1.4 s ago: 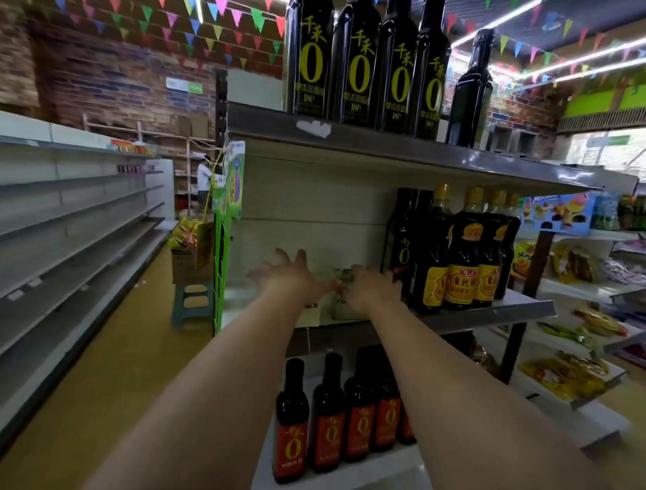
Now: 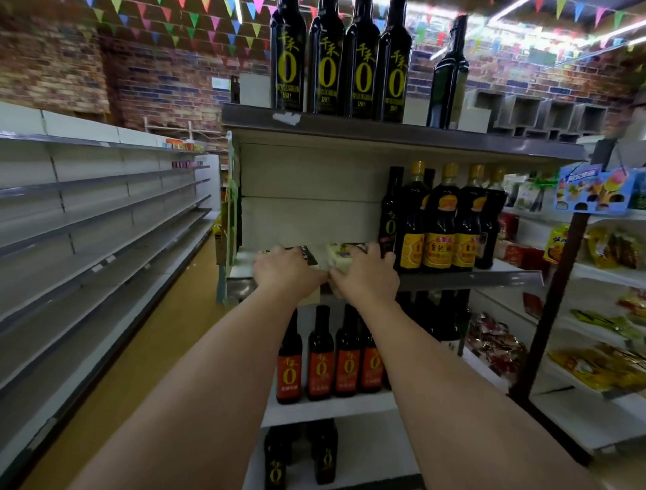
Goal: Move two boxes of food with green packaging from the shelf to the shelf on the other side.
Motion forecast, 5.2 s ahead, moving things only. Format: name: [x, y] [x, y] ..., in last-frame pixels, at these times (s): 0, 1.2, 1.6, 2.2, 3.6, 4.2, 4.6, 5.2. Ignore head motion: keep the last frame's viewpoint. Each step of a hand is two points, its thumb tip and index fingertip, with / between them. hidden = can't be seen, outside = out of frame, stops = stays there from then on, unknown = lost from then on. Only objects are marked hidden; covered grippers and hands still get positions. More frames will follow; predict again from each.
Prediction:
green Orion pie box: [297, 265] [6, 476] [9, 421] [72, 318] [129, 243] [154, 229] [147, 215] [137, 203]
green Orion pie box: [346, 259] [107, 426] [90, 384] [125, 296] [157, 235] [176, 223] [169, 211] [154, 201]
left hand: [330, 268]/[294, 252] [42, 469]/[8, 470] [34, 413]/[6, 409] [92, 311]/[72, 313] [140, 240]/[129, 241] [163, 227]/[153, 227] [156, 213]/[146, 212] [146, 200]/[135, 199]
right hand: [331, 264]/[351, 248] [74, 443]/[118, 413] [62, 392]/[100, 374] [109, 297]/[131, 292] [151, 234]/[161, 232] [171, 221]/[178, 220] [164, 209]/[171, 207] [150, 199]/[154, 198]

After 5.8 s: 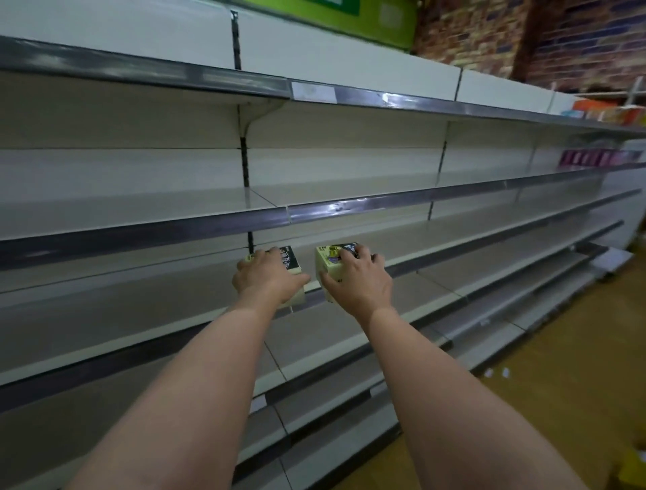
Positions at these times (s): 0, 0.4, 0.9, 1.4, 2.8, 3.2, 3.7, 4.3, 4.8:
green Orion pie box: [280, 273] [251, 267] [231, 276] [238, 269] [240, 281] [232, 269] [219, 261] [219, 257] [224, 252]
green Orion pie box: [337, 263] [307, 260] [284, 276] stops
left hand: [309, 273]/[278, 253] [277, 275]/[248, 259] [256, 288]/[228, 275] [257, 280]/[225, 269] [216, 291]/[208, 285] [212, 273]/[206, 271] [206, 260]/[200, 258] [224, 266]/[227, 267] [272, 265]/[256, 255]
right hand: [322, 268]/[343, 251] [293, 262]/[309, 247] [271, 283]/[287, 262] [274, 278]/[284, 257] [246, 287]/[255, 276] [240, 270]/[248, 267] [230, 264]/[234, 259] [238, 253]/[237, 249] [295, 263]/[314, 266]

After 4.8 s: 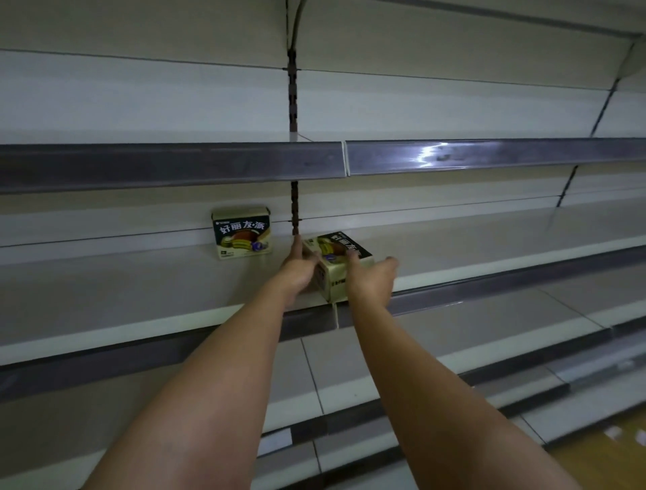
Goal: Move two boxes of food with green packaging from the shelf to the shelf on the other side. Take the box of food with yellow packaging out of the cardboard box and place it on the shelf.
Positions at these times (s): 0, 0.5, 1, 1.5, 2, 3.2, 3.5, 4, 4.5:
green Orion pie box: [338, 263] [277, 255] [249, 245] stops
left hand: [319, 251]/[299, 233] [254, 272]/[248, 258] [247, 262]/[221, 239] [242, 262]/[214, 241] [231, 276]/[225, 258] outside unknown
right hand: [354, 251]/[384, 260] [298, 261]/[316, 210] [262, 247]/[270, 249] [261, 254]/[266, 249] [299, 266]/[304, 243] unknown

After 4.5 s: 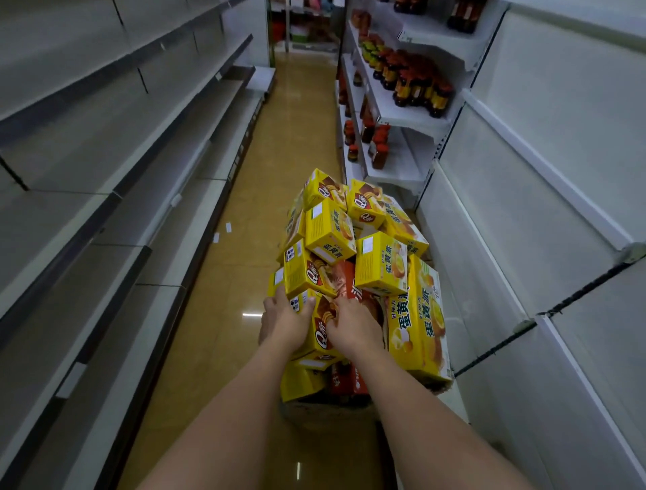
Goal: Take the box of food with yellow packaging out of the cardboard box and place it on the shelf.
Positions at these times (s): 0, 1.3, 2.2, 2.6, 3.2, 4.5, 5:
yellow Q cake box: [307, 270] [297, 276] [158, 347] outside hidden hidden outside
yellow Q cake box: [316, 328] [320, 341] [247, 323] outside hidden outside outside
left hand: [310, 294]/[280, 283] [287, 288]/[274, 310] [112, 355]/[92, 379] outside unknown
right hand: [329, 314]/[335, 303] [330, 283]/[328, 299] [268, 288]/[250, 303] [52, 378]/[33, 411] unknown

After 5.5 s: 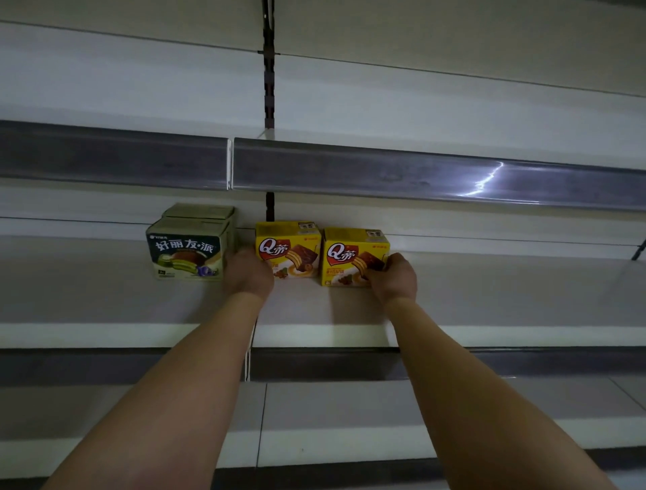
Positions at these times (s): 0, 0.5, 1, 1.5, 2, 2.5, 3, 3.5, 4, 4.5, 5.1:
yellow Q cake box: [288, 250] [284, 239] stops
yellow Q cake box: [354, 257] [344, 244] stops
left hand: [257, 258]/[253, 260] [267, 244]/[248, 243] [282, 248]/[276, 241] [291, 248]/[281, 250] [346, 271]/[335, 268] outside unknown
right hand: [368, 266]/[378, 266] [357, 255]/[370, 255] [338, 251]/[343, 247] [365, 266]/[375, 249] [425, 314]/[436, 282] outside unknown

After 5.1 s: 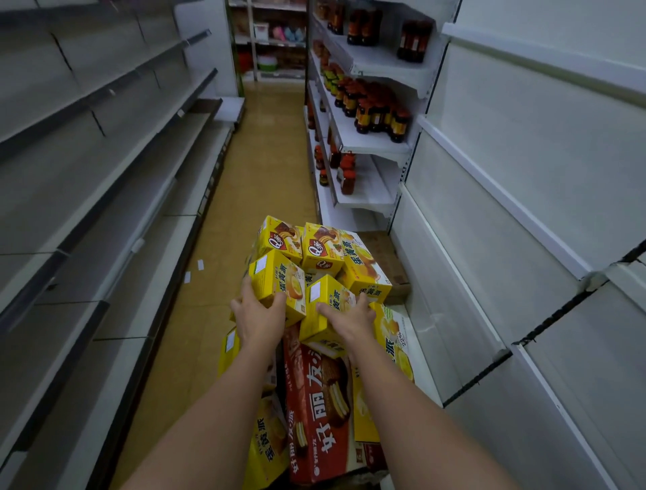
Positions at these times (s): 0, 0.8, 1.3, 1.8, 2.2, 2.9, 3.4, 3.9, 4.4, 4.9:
yellow egg yolk pie box: [278, 286] [239, 295] [16, 383] outside hidden outside outside outside outside outside
yellow egg yolk pie box: [329, 314] [318, 316] [165, 332] outside outside outside outside outside outside outside
left hand: [280, 291]/[246, 276] [227, 301]/[187, 309] outside unknown
right hand: [317, 302]/[364, 293] [322, 300]/[326, 301] [171, 336]/[182, 318] outside outside outside outside outside outside outside

